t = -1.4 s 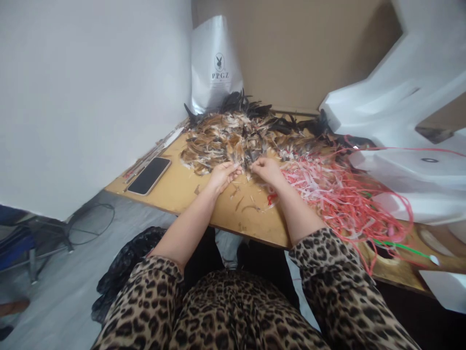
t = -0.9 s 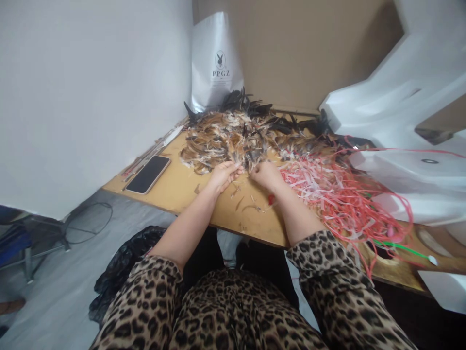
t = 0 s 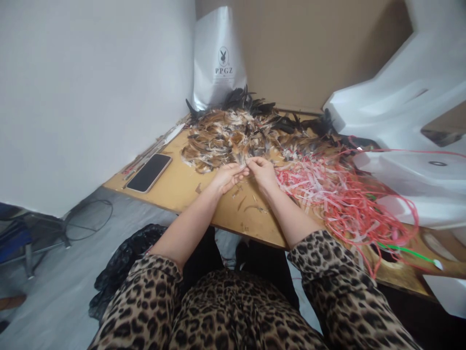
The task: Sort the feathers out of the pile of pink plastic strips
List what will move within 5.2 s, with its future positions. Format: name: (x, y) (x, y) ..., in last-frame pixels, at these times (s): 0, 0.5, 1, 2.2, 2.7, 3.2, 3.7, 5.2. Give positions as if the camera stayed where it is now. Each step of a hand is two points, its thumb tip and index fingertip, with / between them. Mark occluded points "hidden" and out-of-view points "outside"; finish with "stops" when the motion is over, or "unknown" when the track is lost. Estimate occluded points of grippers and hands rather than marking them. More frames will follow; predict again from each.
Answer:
single brown feather: hidden hidden hidden (254, 155) (251, 153) (242, 153) (241, 154) hidden
right hand: (247, 161)/(247, 162) (246, 163)/(246, 164) (252, 157)/(251, 158) (258, 159)/(258, 161) (254, 153)/(256, 154) (243, 158)/(245, 159) stops

